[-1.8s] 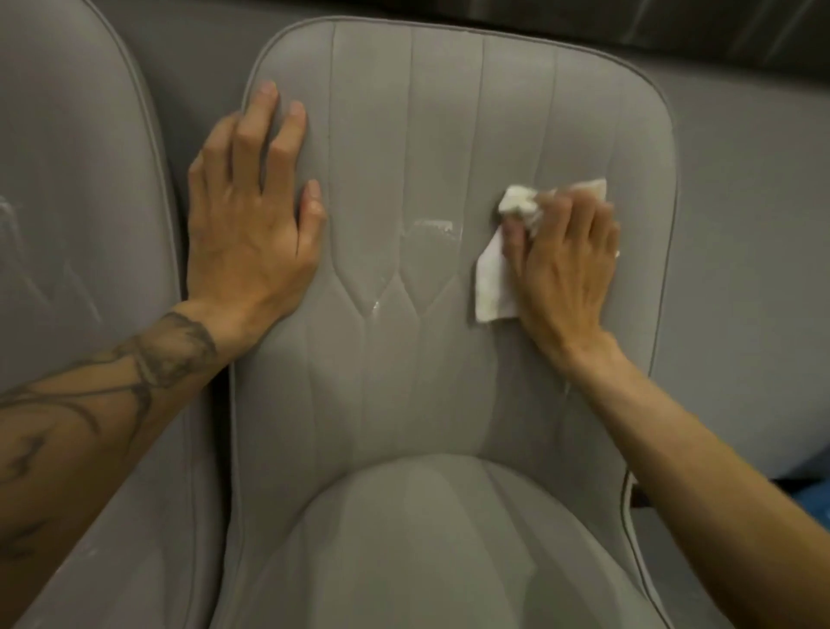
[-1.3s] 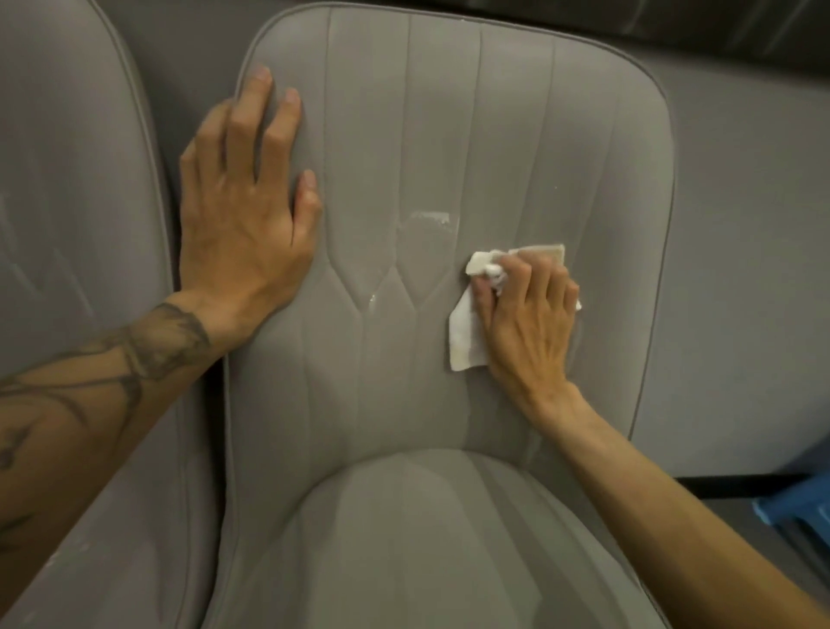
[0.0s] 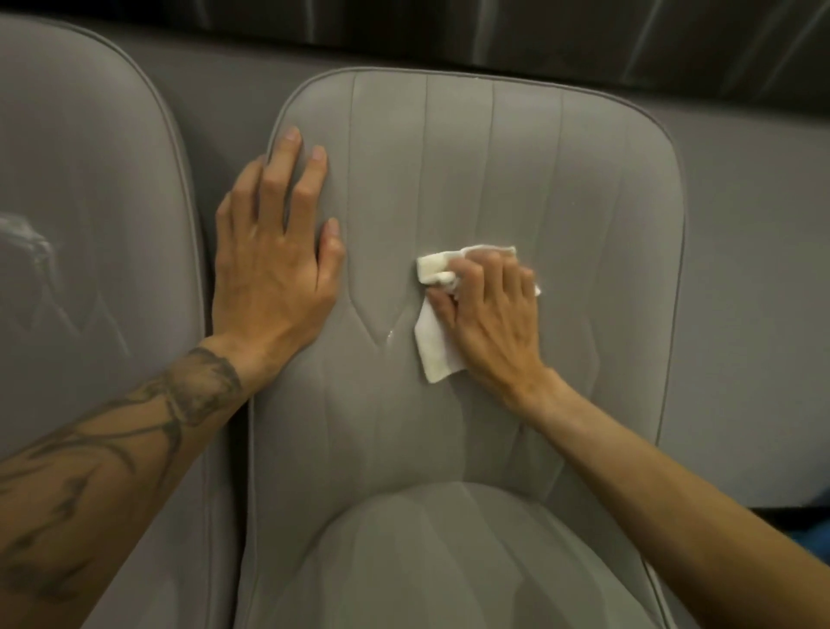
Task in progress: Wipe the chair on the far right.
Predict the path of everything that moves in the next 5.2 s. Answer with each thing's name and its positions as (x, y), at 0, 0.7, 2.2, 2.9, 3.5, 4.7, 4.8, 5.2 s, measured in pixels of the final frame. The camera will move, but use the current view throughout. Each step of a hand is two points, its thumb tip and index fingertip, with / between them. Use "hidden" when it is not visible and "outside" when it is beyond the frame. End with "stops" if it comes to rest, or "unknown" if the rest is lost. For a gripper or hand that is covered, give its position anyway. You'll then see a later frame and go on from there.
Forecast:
white cleaning cloth: (450, 307) (427, 276) (409, 208) (375, 362) (381, 320) (334, 421) (325, 480) (360, 270)
left hand: (324, 222)/(305, 150) (325, 224)/(307, 151) (321, 245)/(302, 164) (283, 378)/(275, 312) (279, 376)/(272, 311) stops
right hand: (440, 282)/(457, 268) (420, 245)/(440, 239) (412, 159)/(438, 161) (367, 335)/(380, 325) (389, 288)/(403, 282) (338, 388)/(352, 378) (319, 453)/(333, 439) (376, 226)/(395, 225)

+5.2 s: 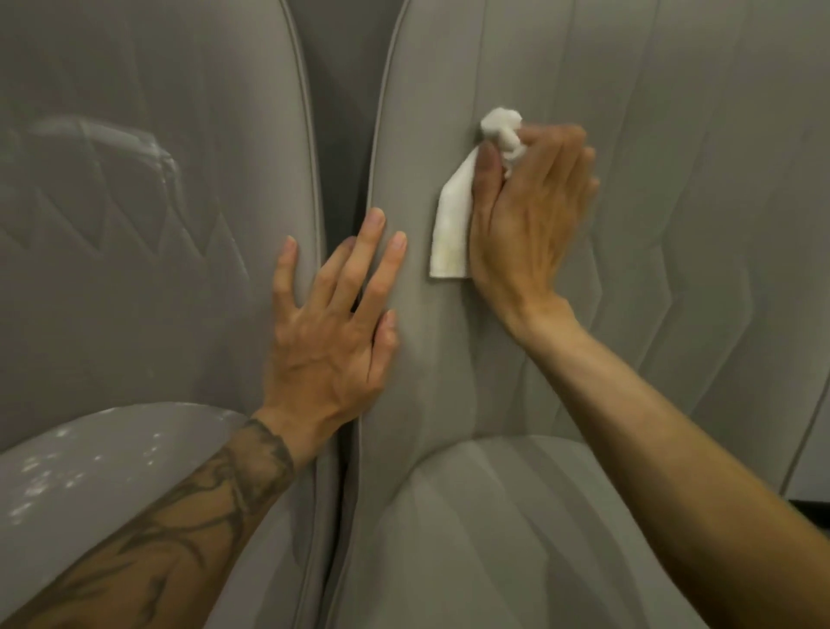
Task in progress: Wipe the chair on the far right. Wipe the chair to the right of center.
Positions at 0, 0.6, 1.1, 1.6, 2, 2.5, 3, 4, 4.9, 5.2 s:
white cleaning cloth: (477, 195) (435, 171) (414, 118) (388, 251) (374, 539) (377, 620) outside (159, 584) (122, 567) (118, 569)
left hand: (385, 307)/(388, 234) (385, 306)/(372, 230) (383, 305)/(368, 235) (357, 402)/(343, 345) (344, 543)/(350, 487) outside/(285, 625) outside/(5, 604) outside outside outside
right hand: (503, 141)/(522, 142) (421, 110)/(453, 116) (414, 47)/(444, 52) (393, 201)/(421, 210) (361, 499)/(378, 492) (371, 570)/(388, 574) (191, 606)/(218, 591) (160, 538)/(197, 531) (127, 533)/(168, 514) (120, 545)/(153, 523)

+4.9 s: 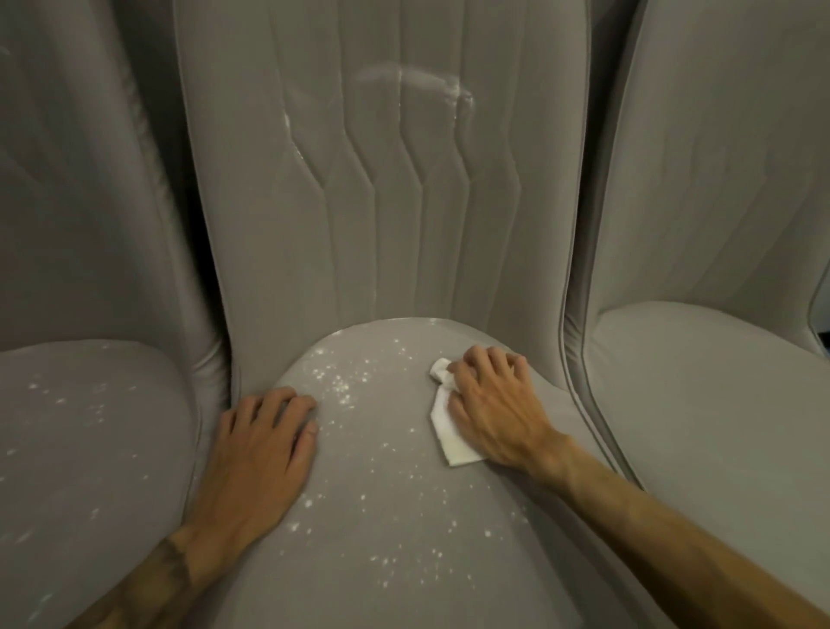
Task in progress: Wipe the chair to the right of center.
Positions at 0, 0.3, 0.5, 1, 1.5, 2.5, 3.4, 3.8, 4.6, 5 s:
white cleaning cloth: (453, 414) (457, 412) (472, 381) (442, 401) (430, 409) (433, 372) (344, 398) (324, 411) (304, 410) (299, 406)
left hand: (306, 428)/(311, 413) (293, 441)/(306, 421) (285, 442)/(297, 422) (282, 444)/(294, 421) (282, 442)/(295, 423) (285, 442)/(295, 419) (277, 439)/(282, 421) (261, 438)/(259, 422) (229, 445)/(240, 423) (222, 454)/(238, 426)
right hand: (456, 389)/(463, 379) (458, 395)/(465, 382) (474, 358)/(489, 354) (447, 380)/(454, 373) (432, 389)/(446, 390) (430, 356)/(451, 348) (348, 380)/(362, 379) (330, 395)/(346, 391) (303, 389)/(319, 385) (298, 384)/(313, 376)

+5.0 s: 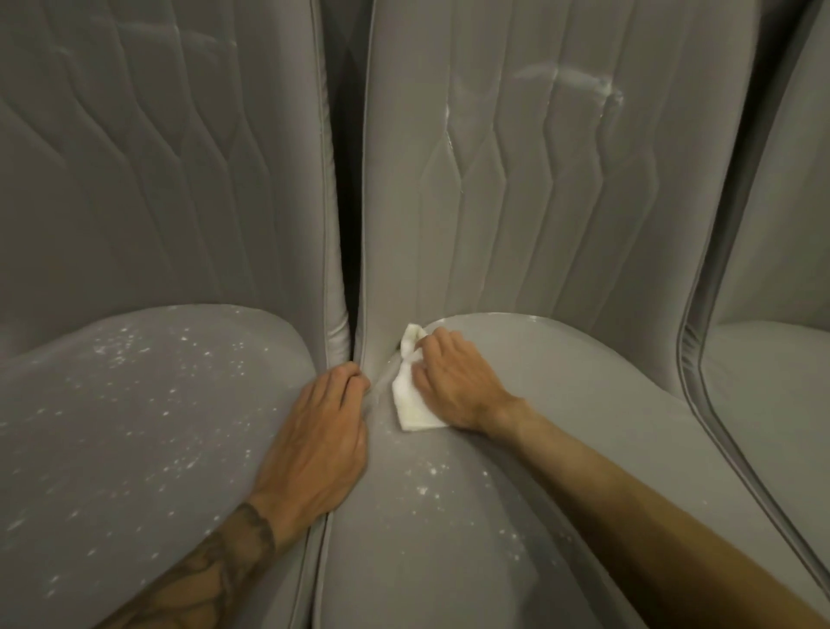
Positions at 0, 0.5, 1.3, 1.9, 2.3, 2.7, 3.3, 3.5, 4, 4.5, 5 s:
white cleaning cloth: (414, 381) (400, 415) (560, 425) (630, 444) (663, 469) (661, 490) (577, 530) (534, 533) (463, 552) (472, 516) (426, 485)
left hand: (352, 414)/(361, 392) (358, 414)/(363, 394) (363, 411)/(363, 395) (364, 410)/(363, 395) (371, 413)/(363, 397) (374, 414)/(361, 399) (363, 430)/(348, 415) (338, 472)/(317, 453) (334, 471)/(316, 448) (333, 470)/(315, 451) (325, 469)/(312, 448)
right hand: (417, 359)/(426, 355) (402, 395)/(411, 394) (563, 410)/(574, 415) (636, 422)/(649, 428) (679, 446)/(690, 459) (680, 467)/(690, 477) (583, 506)/(589, 499) (538, 513)/(551, 511) (475, 521)/(487, 515) (481, 495)/(493, 485) (430, 464)/(443, 455)

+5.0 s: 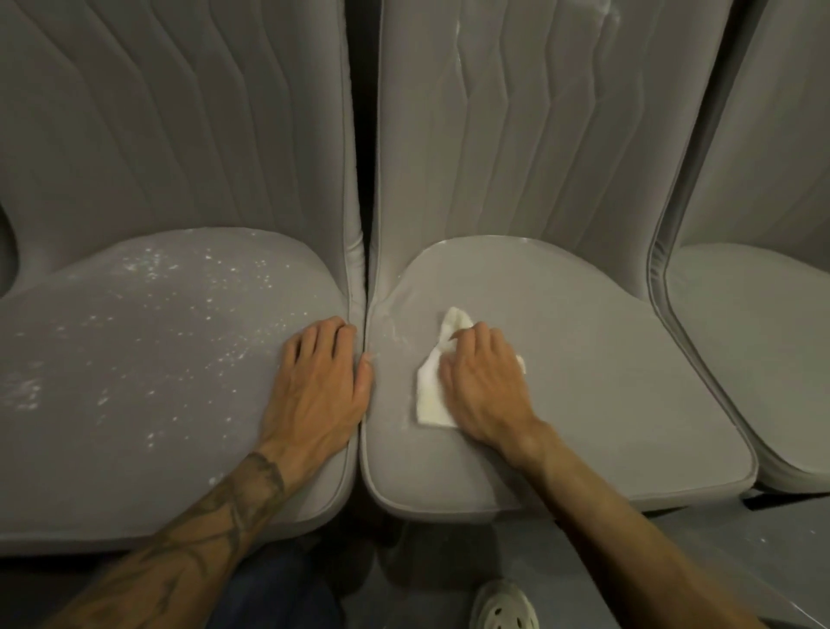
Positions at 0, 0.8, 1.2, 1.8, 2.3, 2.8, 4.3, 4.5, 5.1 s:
white cleaning cloth: (442, 371) (388, 330) (382, 381) (386, 409) (368, 478) (504, 469) (523, 359) (546, 307) (524, 261)
left hand: (361, 357)/(344, 345) (347, 362)/(346, 345) (352, 362)/(347, 346) (348, 365)/(348, 349) (349, 366)/(347, 354) (350, 362)/(345, 348) (359, 358)/(349, 348) (374, 338)/(355, 335) (378, 298)/(364, 302)
right hand: (446, 353)/(455, 349) (390, 314)/(398, 309) (378, 357)/(389, 354) (382, 382)/(394, 379) (372, 448)/(383, 442) (524, 446)/(533, 455) (535, 340)/(546, 338) (560, 294)/(572, 294) (543, 256)/(551, 251)

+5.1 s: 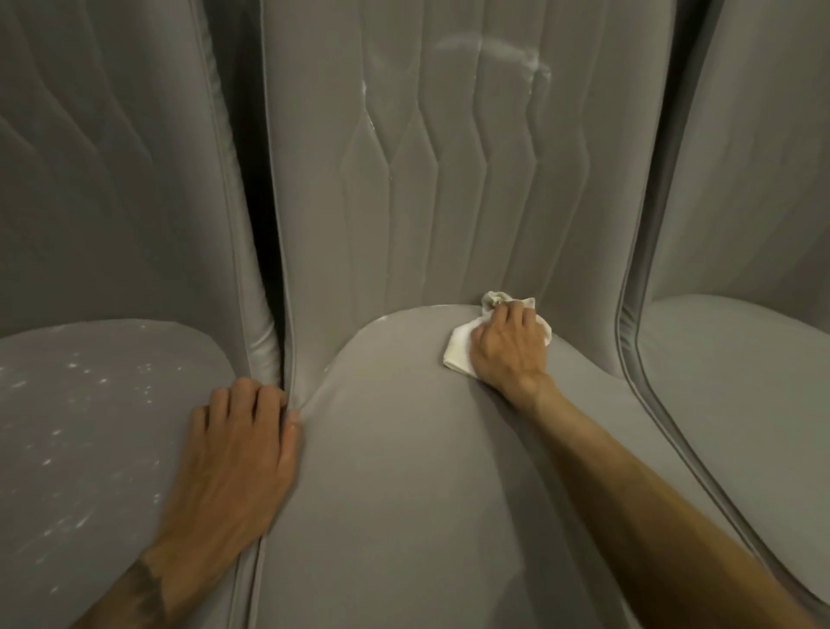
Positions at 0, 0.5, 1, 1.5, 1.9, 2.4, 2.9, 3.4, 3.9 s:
white cleaning cloth: (476, 336) (473, 337) (386, 349) (407, 337) (377, 348) (357, 389) (341, 399) (347, 398) (360, 375)
right hand: (497, 330)/(506, 322) (488, 331)/(496, 317) (396, 341)/(401, 331) (416, 324)/(419, 311) (387, 334)/(389, 322) (359, 379)/(353, 371) (341, 394)/(331, 380) (355, 386)/(346, 375) (362, 362)/(357, 349)

